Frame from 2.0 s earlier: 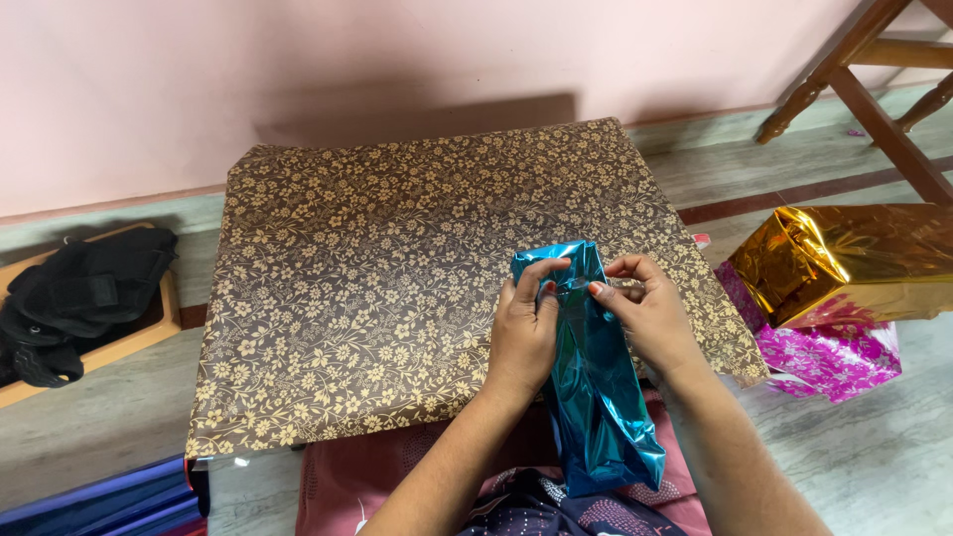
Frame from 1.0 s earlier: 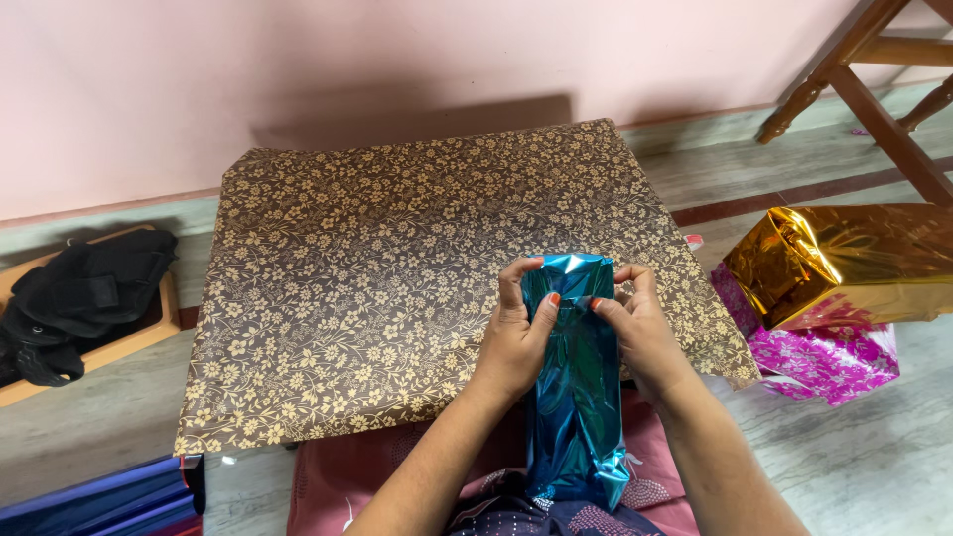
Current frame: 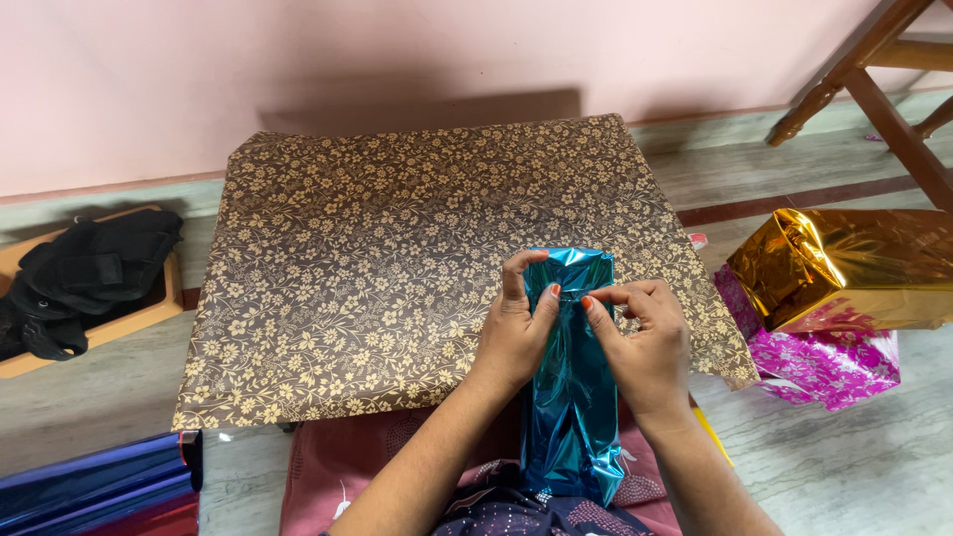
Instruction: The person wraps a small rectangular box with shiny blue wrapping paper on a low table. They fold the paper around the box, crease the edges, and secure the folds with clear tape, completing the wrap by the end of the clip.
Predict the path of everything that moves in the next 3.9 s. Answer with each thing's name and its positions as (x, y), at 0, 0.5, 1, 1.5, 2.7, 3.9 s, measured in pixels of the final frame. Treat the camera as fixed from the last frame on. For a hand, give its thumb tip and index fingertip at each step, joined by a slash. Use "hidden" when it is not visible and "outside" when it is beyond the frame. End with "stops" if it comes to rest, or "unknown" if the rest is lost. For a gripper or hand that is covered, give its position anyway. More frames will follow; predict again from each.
right hand: (586, 306)/(595, 296) (572, 299)/(578, 292) (587, 296)/(573, 273) (567, 290)/(565, 272) (611, 251)/(604, 246) (563, 290)/(561, 271)

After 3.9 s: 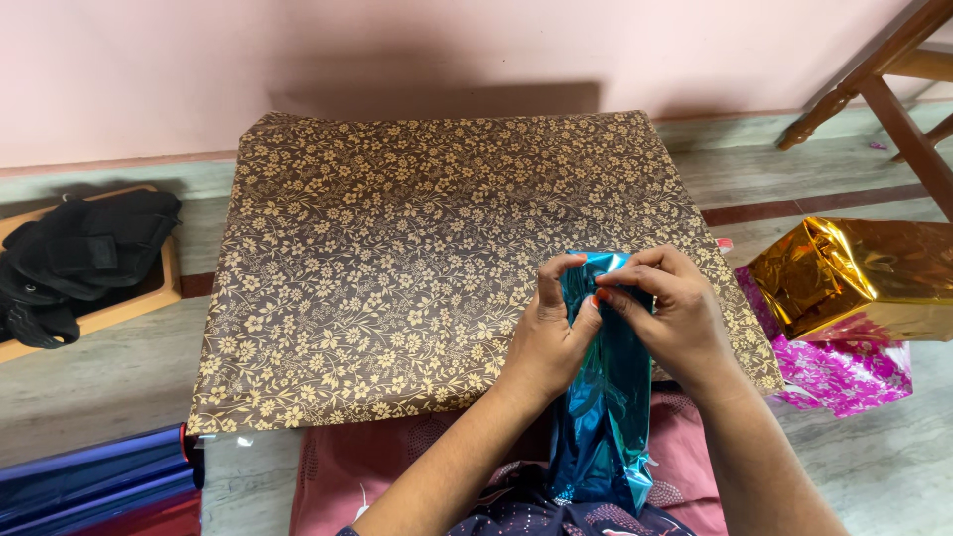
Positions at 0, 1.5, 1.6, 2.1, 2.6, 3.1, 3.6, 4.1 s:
box wrapped in shiny blue paper: (602, 381) (615, 401) (616, 404) (616, 408) (630, 398) (584, 325) (477, 298) (567, 410)
left hand: (595, 302)/(572, 256) (609, 316)/(616, 296) (607, 317)/(613, 296) (624, 350)/(597, 263) (620, 438)/(561, 331) (368, 384)/(413, 323) (399, 335)/(390, 280) (544, 397)/(477, 343)
right hand: (604, 296)/(603, 277) (641, 324)/(654, 254) (647, 330)/(656, 257) (657, 313)/(650, 277) (727, 291)/(719, 274) (741, 286)/(735, 269) (600, 372)/(612, 318) (614, 387)/(645, 310)

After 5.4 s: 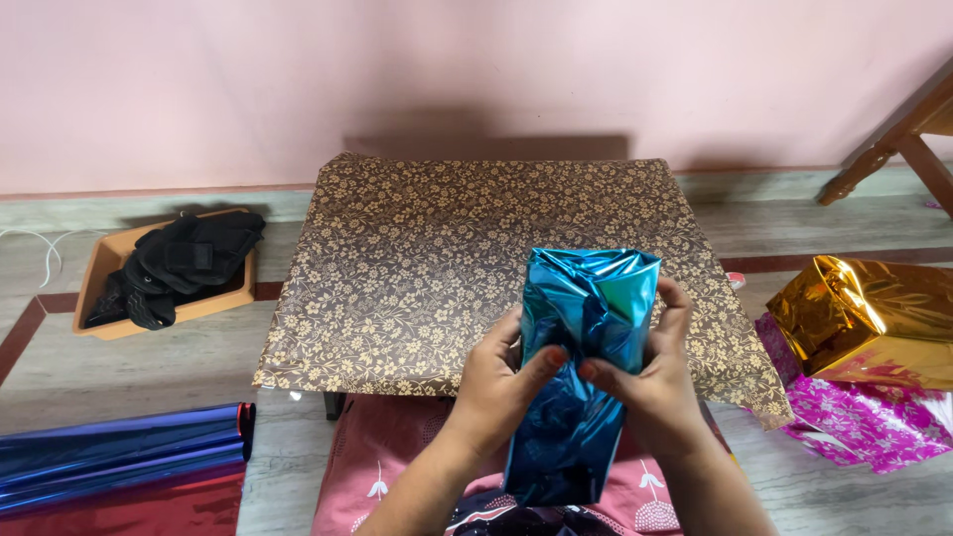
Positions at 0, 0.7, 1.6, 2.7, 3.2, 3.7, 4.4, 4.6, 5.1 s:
box wrapped in shiny blue paper: (578, 372) (616, 360) (608, 353) (584, 434) (588, 453) (570, 452) (566, 464) (568, 468) (559, 468)
left hand: (561, 351)/(559, 315) (598, 393)/(583, 337) (583, 388)/(576, 329) (558, 393)/(559, 367) (551, 442)/(565, 413) (517, 446)/(550, 416) (535, 427)/(550, 416) (539, 442)/(550, 421) (523, 459)/(536, 423)
right hand: (583, 366)/(650, 276) (638, 348)/(658, 314) (660, 318)/(643, 302) (592, 397)/(581, 375) (605, 395)/(593, 401) (590, 424)/(580, 406) (601, 454)/(596, 466) (636, 485)/(594, 464) (616, 468)/(615, 449)

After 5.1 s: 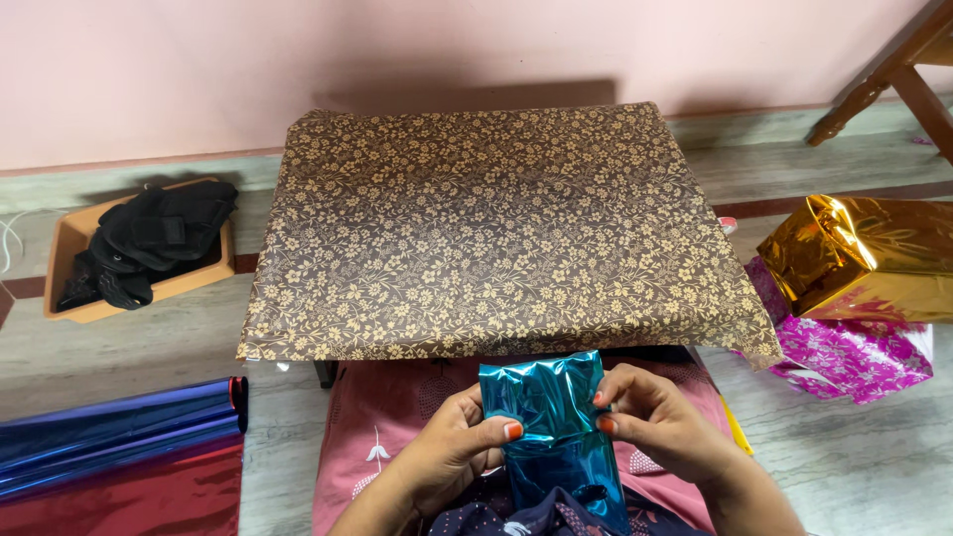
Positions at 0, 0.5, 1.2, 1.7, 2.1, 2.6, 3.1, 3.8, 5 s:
box wrapped in shiny blue paper: (554, 432) (561, 429) (555, 437) (562, 428) (562, 425) (530, 381) (455, 339) (182, 390) (274, 358)
left hand: (517, 426)/(529, 389) (474, 387)/(509, 358) (481, 403)/(485, 383) (529, 411)/(497, 353) (527, 409)/(537, 397) (492, 352)/(490, 319) (413, 317)/(433, 308) (125, 394)/(153, 378) (204, 341)/(254, 317)
right hand: (611, 429)/(609, 410) (620, 423)/(622, 406) (612, 431)/(614, 417) (616, 422)/(618, 404) (615, 408)/(617, 388) (584, 350)/(592, 329) (503, 304)/(509, 269) (326, 346)/(317, 334) (339, 360)/(336, 347)

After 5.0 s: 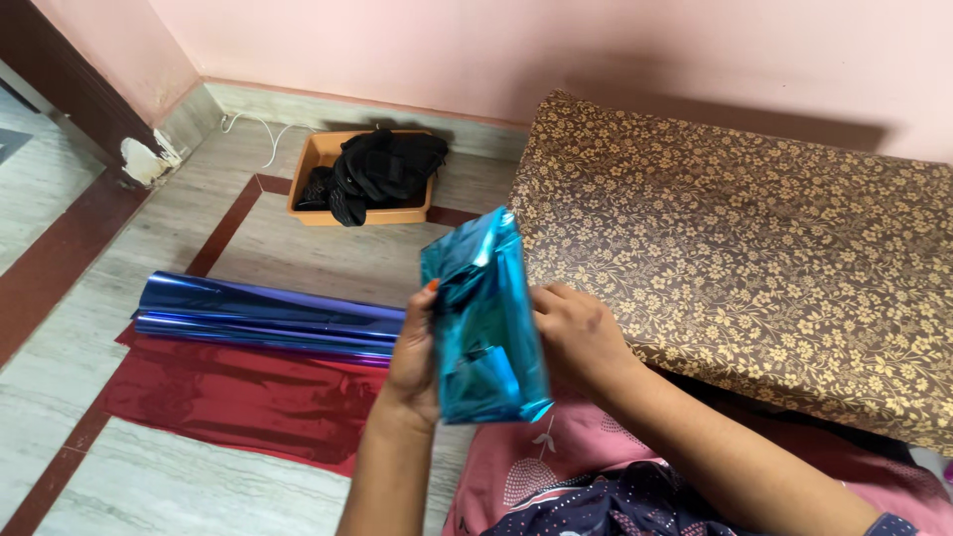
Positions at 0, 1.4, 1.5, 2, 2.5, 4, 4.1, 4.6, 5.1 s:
box wrapped in shiny blue paper: (482, 317) (713, 324) (712, 329) (707, 340) (703, 339) (717, 335) stops
piece of clear tape: hidden (819, 272) (778, 285) (765, 307) (765, 327) hidden hidden hidden hidden
left hand: (432, 283)/(472, 273) (696, 286)/(675, 215) (698, 287)/(704, 228) (707, 307)/(728, 302) (726, 315)/(705, 313) (720, 315)/(729, 299) (695, 316)/(713, 292) (475, 324)/(468, 294) (459, 294)/(459, 278)
right hand: (527, 337)/(526, 323) (824, 294)/(839, 291) (777, 304)/(786, 295) (769, 316)/(762, 318) (757, 341)/(757, 330) (796, 379)/(768, 357) (804, 373)/(776, 353) (783, 351)/(758, 335) (577, 368)/(566, 340)

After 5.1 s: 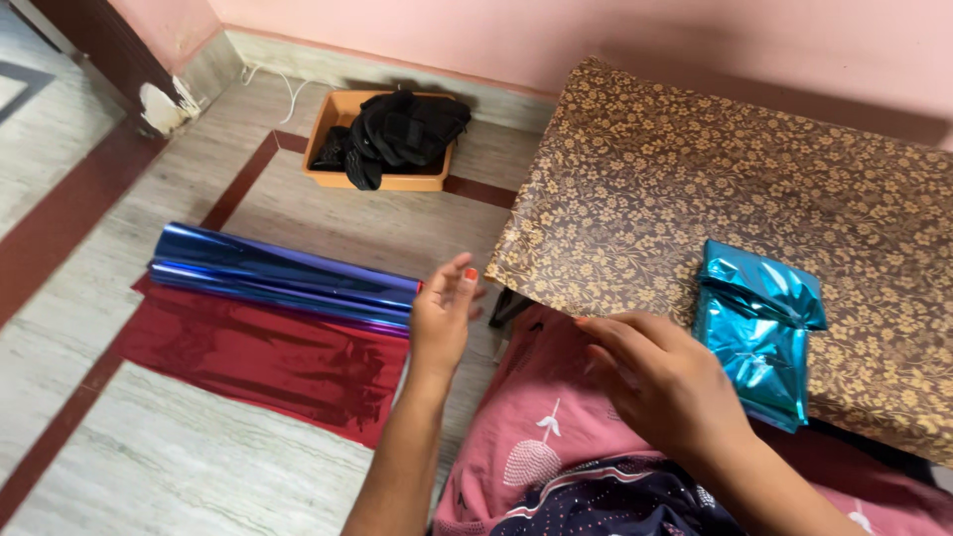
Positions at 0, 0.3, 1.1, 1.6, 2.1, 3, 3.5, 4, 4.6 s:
box wrapped in shiny blue paper: (756, 333) (756, 333) (756, 333) (756, 333) (756, 333) (732, 319) stops
piece of clear tape: hidden hidden (487, 280) (608, 222) (814, 270) (693, 290) stops
left hand: (471, 274)/(471, 258) (482, 277)/(495, 277) (480, 282)/(496, 284) (477, 281)/(486, 279) (667, 311)/(627, 258) (666, 300)/(690, 278) (706, 295)/(692, 278) (693, 293)/(687, 276) (686, 303)/(687, 272)
right hand: (592, 358)/(583, 328) (490, 307)/(497, 279) (500, 287)/(499, 272) (631, 235)/(615, 229) (859, 272)/(877, 246) (698, 309)/(729, 281) (699, 310)/(723, 284) (680, 319)/(713, 287) (709, 306)/(719, 267)

